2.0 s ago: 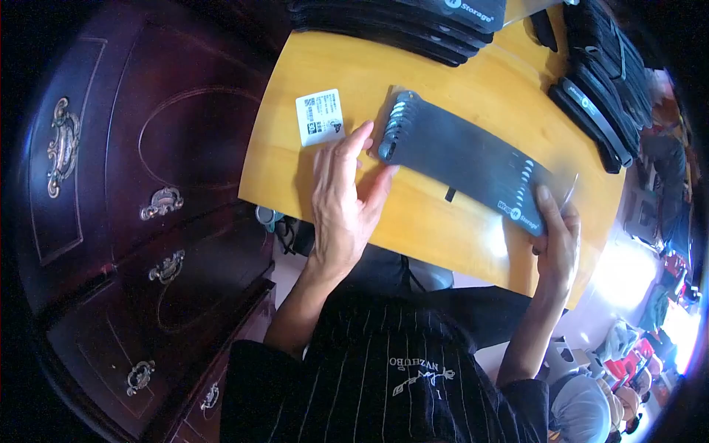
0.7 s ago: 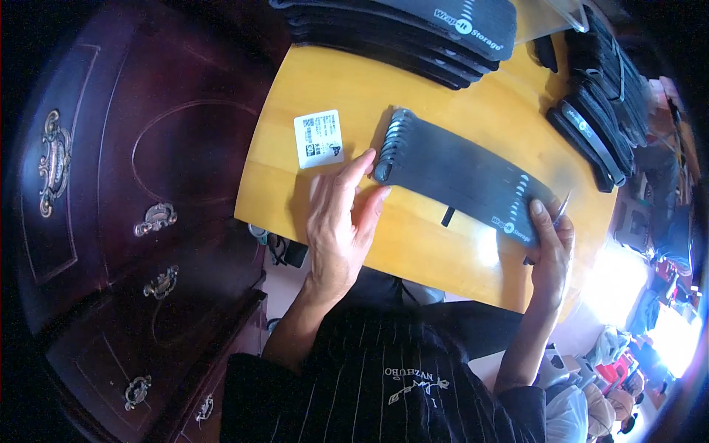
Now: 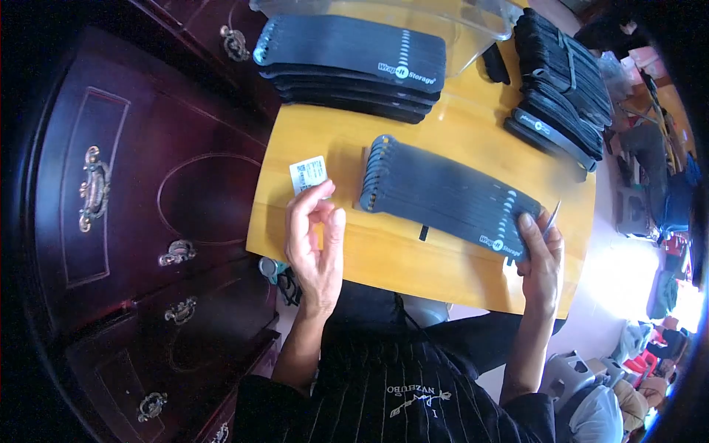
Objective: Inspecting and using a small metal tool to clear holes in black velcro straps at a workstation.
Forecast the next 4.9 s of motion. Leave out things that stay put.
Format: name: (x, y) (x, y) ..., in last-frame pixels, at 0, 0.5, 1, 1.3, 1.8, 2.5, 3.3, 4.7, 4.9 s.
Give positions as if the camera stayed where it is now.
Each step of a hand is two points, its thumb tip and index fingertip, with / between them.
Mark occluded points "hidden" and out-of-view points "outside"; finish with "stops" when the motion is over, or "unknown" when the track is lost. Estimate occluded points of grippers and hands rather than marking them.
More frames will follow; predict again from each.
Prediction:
fanned set of black velcro straps: (450, 196) (430, 236) (375, 229) (373, 149) (359, 13) (355, 40) (362, 46) (369, 40) (369, 40)
small metal pick tool: (552, 218) (551, 245) (498, 221) (533, 158) (559, 74) (478, 70) (461, 75) hidden hidden
left hand: (347, 213)/(327, 185) (313, 197)/(334, 193) (284, 212)/(286, 224) (263, 127)/(268, 132) (234, 33)/(245, 19) (263, 52)/(272, 24) (284, 57)/(282, 28) (315, 196)/(328, 182) (385, 234)/(394, 226)
right hand: (525, 216)/(521, 218) (520, 240)/(514, 250) (464, 224)/(472, 249) (492, 163)/(492, 186) (497, 64)/(494, 43) (457, 83)/(449, 58) (438, 87)/(440, 61) (645, 278)/(648, 268) (648, 294)/(651, 286)

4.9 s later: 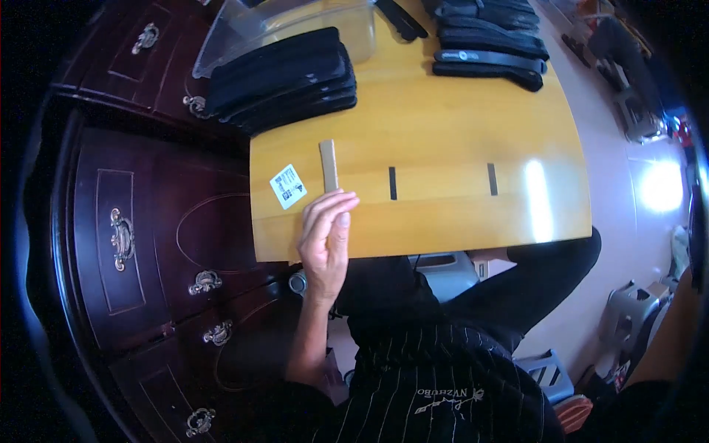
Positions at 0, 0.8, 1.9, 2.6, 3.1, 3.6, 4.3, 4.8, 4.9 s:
small metal pick tool: hidden hidden (533, 91) (602, 185) (565, 231) (605, 273) hidden (637, 401) hidden
narrow bundle of black velcro straps: (487, 71) (487, 71) (481, 84) (530, 148) (499, 226) (437, 237) (469, 287) (464, 269) (433, 230)
left hand: (344, 211)/(352, 202) (406, 214)/(411, 206) (489, 65)/(501, 46) (492, 62)/(503, 41) (541, 263)/(530, 259) (461, 264)/(439, 239) (483, 312)/(480, 281) (482, 286)/(468, 256) (478, 260)/(453, 236)
right hand: (679, 181)/(678, 171) (609, 48)/(601, 44) (514, 97)/(531, 101) (580, 187)/(585, 177) (553, 233)/(560, 201) (573, 281)/(573, 255) unknown

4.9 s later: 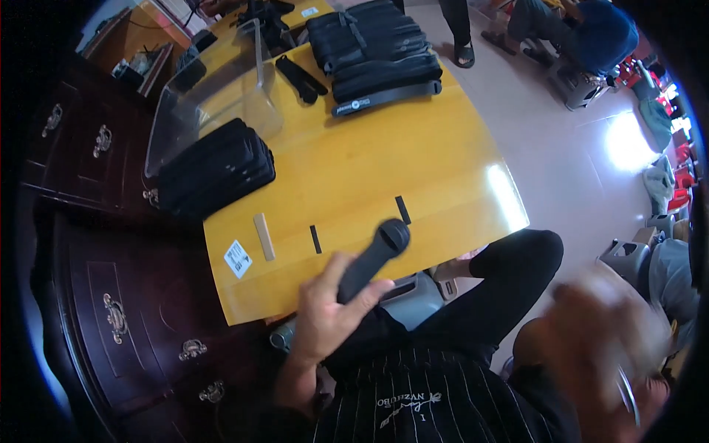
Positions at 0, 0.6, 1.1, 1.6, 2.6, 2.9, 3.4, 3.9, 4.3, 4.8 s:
small metal pick tool: (627, 393) (380, 285) (427, 278) (472, 221) (460, 235) (435, 240) (416, 255) (415, 257) (413, 256) (400, 252)
narrow bundle of black velcro straps: (366, 266) (384, 263) (399, 261) (376, 253) (362, 256) (344, 242) (346, 246) (348, 246) (348, 266) (366, 302)
left hand: (397, 284)/(372, 268) (379, 261)/(372, 244) (386, 272)/(391, 245) (432, 319)/(433, 298) (420, 263)/(407, 235) (390, 244)/(379, 223) (394, 249)/(382, 227) (394, 250)/(380, 228) (396, 254)/(374, 231) (370, 247)/(366, 222)
right hand: (587, 283)/(591, 269) (403, 256)/(392, 237) (424, 251)/(423, 242) (440, 220)/(431, 216) (443, 234)/(426, 238) (446, 250)/(435, 241) (425, 270)/(420, 252) (425, 268)/(415, 257) (432, 263)/(409, 261) (417, 259)/(404, 257)

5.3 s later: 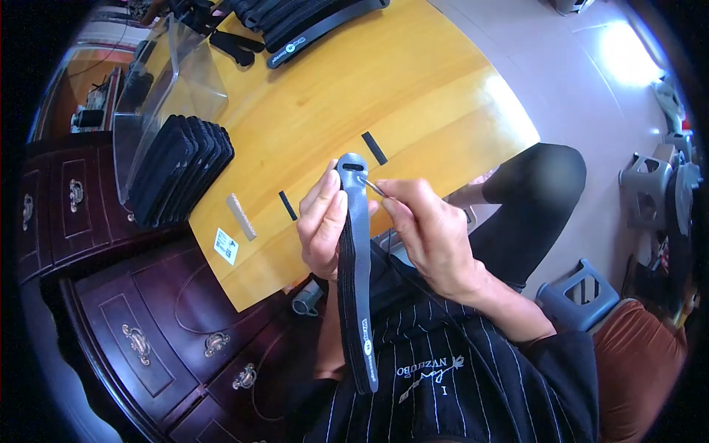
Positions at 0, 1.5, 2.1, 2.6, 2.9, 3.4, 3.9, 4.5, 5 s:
small metal pick tool: (374, 187) (382, 206) (360, 217) (415, 242) (484, 141) (427, 73) (394, 44) (334, 52) (362, 35)
narrow bundle of black velcro straps: (356, 271) (304, 213) (307, 232) (329, 212) (400, 217) (297, 253) (292, 228) (274, 256) (265, 265)
single black velcro strap: hidden hidden hidden hidden (441, 232) (454, 102) (452, 38) (397, 27) (379, 33)
left hand: (372, 194)/(345, 192) (388, 219)/(369, 186) (381, 242)/(379, 228) (386, 269)/(411, 254) (392, 314)/(417, 322) (357, 305)/(377, 294) (316, 276)/(366, 245) (331, 270)/(340, 237) (315, 261)/(308, 228)
right hand: (392, 204)/(386, 191) (417, 223)/(396, 198) (401, 225)/(379, 203) (400, 295)/(414, 268) (464, 167)/(458, 181) (558, 3)/(552, 12) (385, 56)/(400, 59) (334, 61)/(353, 58) (345, 47)/(373, 54)

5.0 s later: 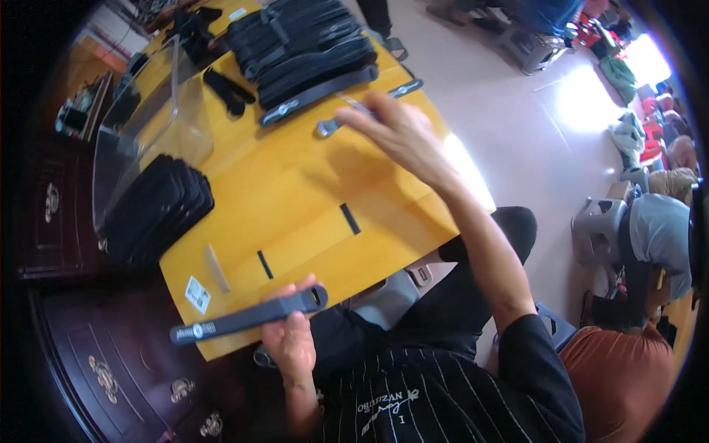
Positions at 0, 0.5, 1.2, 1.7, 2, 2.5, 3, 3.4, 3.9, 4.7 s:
small metal pick tool: (359, 107) (333, 286) (344, 284) (334, 281) (327, 270) (339, 260) (366, 287) (363, 279) (419, 303) hidden
narrow bundle of black velcro straps: (250, 317) (261, 298) (273, 310) (318, 345) (320, 338) (300, 340) (281, 314) (296, 296) (327, 271) (421, 305)
left hand: (300, 316)/(291, 285) (310, 282)/(293, 254) (326, 285)/(299, 257) (322, 284)/(299, 282) (322, 279)/(288, 272) (335, 286)/(304, 274) (376, 298)/(344, 271) (380, 306)/(372, 283) (379, 323)/(392, 299) (382, 369)/(397, 389)
right hand: (344, 118)/(364, 125) (350, 294)/(343, 280) (359, 295)/(350, 278) (351, 290)/(340, 282) (341, 277)/(334, 268) (351, 271)/(345, 253) (396, 301)/(381, 280) (399, 291)/(380, 269) (406, 347)/(418, 297) (528, 201)/(520, 213)

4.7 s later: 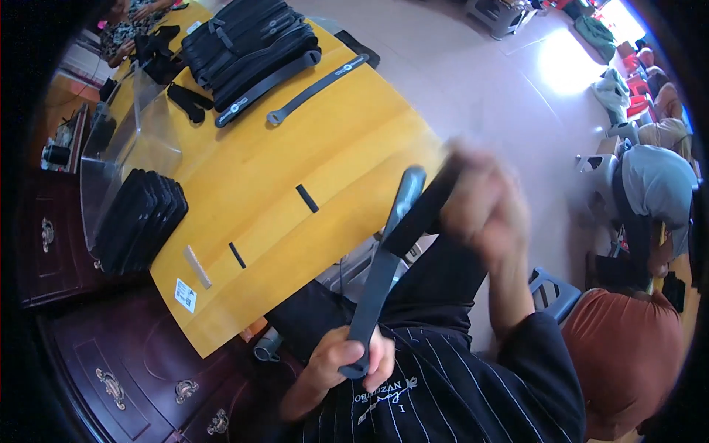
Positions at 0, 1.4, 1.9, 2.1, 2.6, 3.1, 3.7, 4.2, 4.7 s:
small metal pick tool: hidden (332, 117) (306, 130) (311, 129) (289, 263) (290, 265) (291, 265) (284, 265) (284, 249)
narrow bundle of black velcro straps: (380, 277) (224, 304) (228, 309) (233, 310) (222, 292) (234, 293) (236, 292) (271, 330) (286, 317)
single black velcro strap: (421, 213) (374, 94) (353, 104) (355, 106) (333, 112) stops
left hand: (344, 346)/(367, 368) (269, 318)/(272, 292) (285, 314)/(284, 292) (290, 312)/(287, 288) (255, 270)/(241, 250) (272, 269)/(251, 253) (273, 269)/(250, 253) (277, 271)/(249, 279) (284, 254)/(261, 258)
right hand: (481, 152)/(473, 166) (337, 122)/(351, 124) (302, 138)/(323, 133) (295, 147)/(327, 137) (307, 265)/(306, 256) (310, 273)/(302, 261) (309, 270)/(301, 263) (302, 268)/(291, 269) (292, 258)/(285, 250)

